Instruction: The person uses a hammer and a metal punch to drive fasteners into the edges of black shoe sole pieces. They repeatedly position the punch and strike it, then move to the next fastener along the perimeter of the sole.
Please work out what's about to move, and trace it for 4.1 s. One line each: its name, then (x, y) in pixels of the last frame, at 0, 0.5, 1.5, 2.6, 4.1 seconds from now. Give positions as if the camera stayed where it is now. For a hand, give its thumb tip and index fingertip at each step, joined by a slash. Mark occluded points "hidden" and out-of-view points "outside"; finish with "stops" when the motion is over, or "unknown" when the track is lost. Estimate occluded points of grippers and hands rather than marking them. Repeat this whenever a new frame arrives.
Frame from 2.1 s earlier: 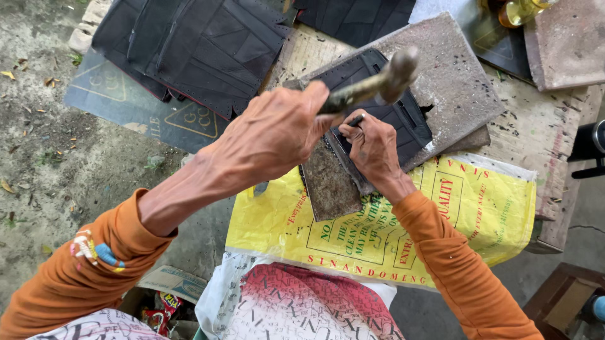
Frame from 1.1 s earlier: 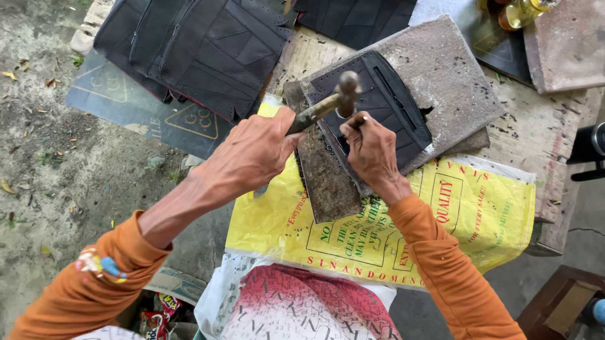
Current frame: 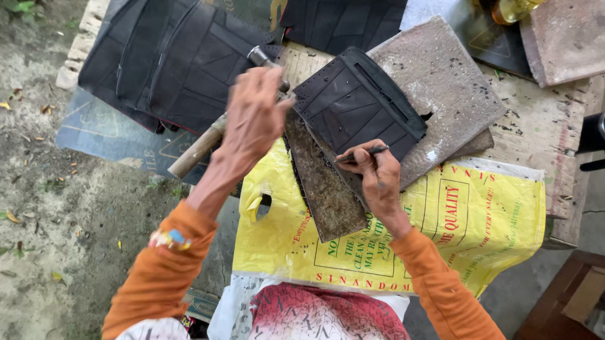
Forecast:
thin metal punch: (362, 154) (392, 154) (428, 109) (386, 123) (347, 138)
black patchwork leather panel with zipper: (359, 109) (355, 102) (350, 112) (345, 114) (345, 114)
left hand: (291, 103)/(277, 73) (309, 114)/(310, 92) (304, 187)/(310, 176) (312, 195)/(318, 180) (312, 196)/(319, 179)
right hand: (366, 147)/(361, 153) (386, 147)/(378, 145) (399, 121)/(421, 108) (385, 116)/(374, 127) (333, 137)/(344, 141)

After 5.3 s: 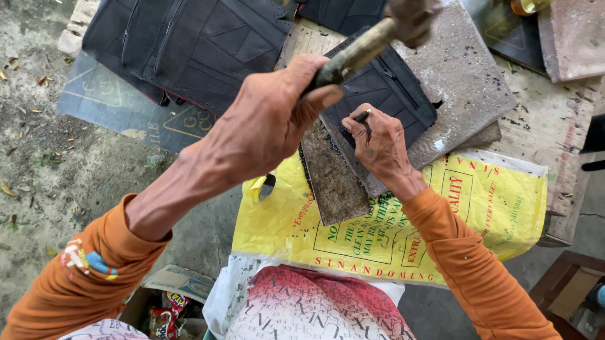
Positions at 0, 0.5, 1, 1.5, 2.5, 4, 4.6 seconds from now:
wooden-handled ball-peen hammer: (331, 72) (350, 87) (335, 113) (252, 137) (287, 128) (318, 122) (294, 121)
thin metal punch: (357, 120) (358, 118) (359, 119) (383, 112) (366, 120) (358, 120) (364, 118)
left hand: (330, 99)/(313, 90) (347, 110)/(321, 102) (345, 126)/(319, 122) (266, 141)/(250, 143) (299, 136)/(284, 140) (333, 133)/(305, 126) (305, 135)/(285, 130)
right hand: (344, 118)/(355, 122) (345, 118)/(355, 123) (345, 120)/(352, 125) (378, 102)/(379, 112) (355, 117)/(358, 122) (346, 120)/(352, 116) (353, 118)/(358, 122)

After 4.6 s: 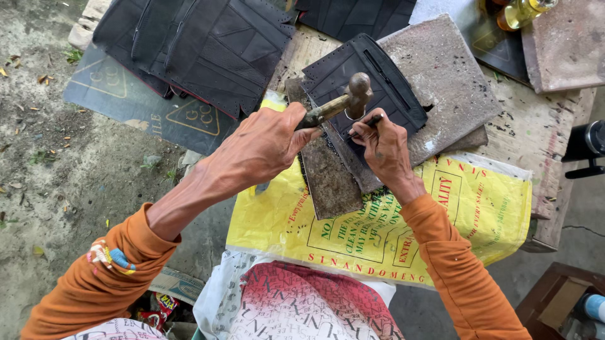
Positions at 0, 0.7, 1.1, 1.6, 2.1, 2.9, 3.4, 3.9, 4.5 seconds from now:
wooden-handled ball-peen hammer: (304, 120) (336, 111) (333, 102) (325, 125) (290, 87) (287, 77) (287, 83) (282, 64) (324, 90)
thin metal punch: (367, 124) (364, 125) (362, 128) (363, 130) (376, 124) (379, 125) (362, 124) (355, 122) (352, 121)
black patchwork leather panel with zipper: (367, 94) (367, 94) (367, 94) (367, 94) (359, 91) (352, 82) stops
left hand: (313, 134)/(294, 129) (348, 124)/(321, 119) (343, 115)/(318, 115) (330, 139)/(310, 133) (323, 94)/(295, 84) (317, 86)/(291, 74) (314, 85)/(292, 83) (294, 72)/(281, 70) (334, 107)/(320, 101)
right hand: (356, 123)/(361, 128) (353, 125)/(360, 128) (350, 128)/(360, 130) (351, 134)/(359, 133) (376, 114)/(374, 122) (380, 117)/(376, 125) (357, 118)/(353, 126) (349, 119)/(349, 126) (343, 117)/(348, 126)

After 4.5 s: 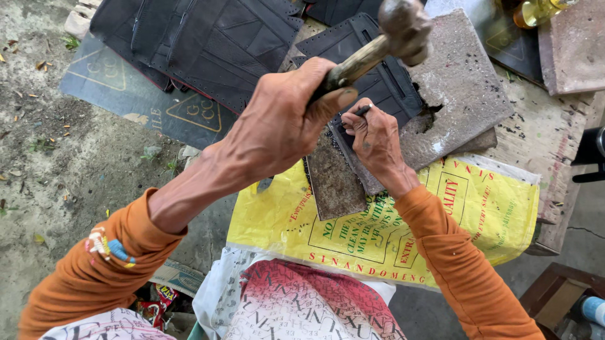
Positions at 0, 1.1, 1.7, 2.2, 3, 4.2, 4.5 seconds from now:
wooden-handled ball-peen hammer: (331, 81) (312, 95) (335, 86) (369, 27) (294, 122) (292, 121) (298, 115)
thin metal punch: (357, 114) (365, 113) (361, 115) (361, 114) (383, 132) (368, 131) (369, 130)
left hand: (340, 100)/(326, 94) (324, 110)/(295, 106) (349, 105)/(327, 98) (382, 64)/(360, 51) (303, 132)/(286, 125) (304, 132)/(287, 126) (312, 127)/(292, 124)
right hand: (348, 110)/(352, 120) (358, 109)/(358, 115) (350, 114)/(356, 121) (351, 114)/(354, 118) (384, 124)/(378, 132) (362, 127)/(359, 134) (362, 127)/(357, 133)

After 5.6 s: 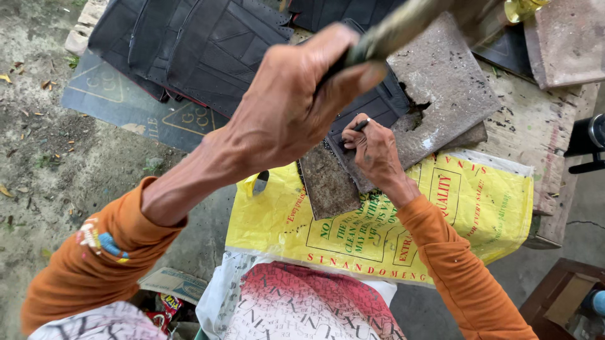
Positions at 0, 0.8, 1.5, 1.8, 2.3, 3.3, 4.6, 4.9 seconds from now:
wooden-handled ball-peen hammer: (359, 52) (287, 121) (287, 121) (288, 121) (322, 108) (290, 119) (223, 135) (223, 135)
thin metal punch: (356, 127) (359, 125) (355, 125) (354, 124) (353, 123) (363, 124) (420, 165) (469, 145)
black patchwork leather panel with zipper: (373, 96) (373, 96) (373, 96) (373, 96) (373, 96) (373, 96) (392, 104) (394, 114)
left hand: (373, 79)/(346, 78) (295, 131)/(277, 130) (296, 132)/(279, 130) (296, 132)/(279, 127) (337, 116)/(310, 116) (294, 131)/(275, 134) (355, 95)/(356, 77) (352, 118)/(365, 91)
right hand: (349, 126)/(352, 137) (352, 119)/(354, 128) (350, 121)/(350, 129) (345, 120)/(347, 129) (343, 122)/(347, 130) (352, 122)/(354, 130) (427, 157)/(410, 154) (468, 142)/(455, 139)

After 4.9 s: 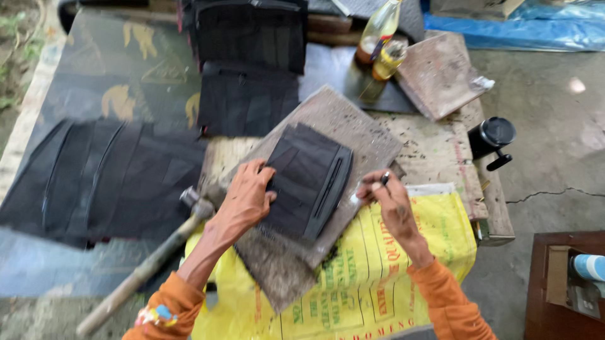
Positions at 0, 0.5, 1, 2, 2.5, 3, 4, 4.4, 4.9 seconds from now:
thin metal punch: (378, 183) (391, 76) (387, 57) (311, 36) (256, 21) (317, 185) (311, 202) (300, 197) (276, 192)
black patchwork leather panel with zipper: (304, 181) (313, 171) (313, 171) (313, 171) (313, 171) (299, 157) (307, 181) (306, 180) (301, 180)
tall bottle with white cap: (378, 30) (378, 30) (367, 19) (164, 35) (146, 34) hidden hidden hidden hidden
small open jar of yellow oil: (389, 59) (389, 59) (372, 56) (190, 25) hidden hidden hidden hidden hidden
left hand: (273, 195)/(274, 169) (354, 52)/(330, 26) (373, 35)/(360, 14) (208, 80)/(175, 37) (194, 63)/(139, 17) (252, 183)/(247, 162) (269, 189)/(269, 178) (265, 186)/(265, 178) (252, 180)/(243, 168)
right hand: (377, 182)/(366, 182) (366, 87)/(389, 70) (359, 70)/(380, 55) (211, 49)/(195, 15) (251, 29)/(251, 32) (311, 187)/(308, 185) (301, 203)/(305, 203) (292, 197)/(293, 195) (270, 192)/(273, 196)

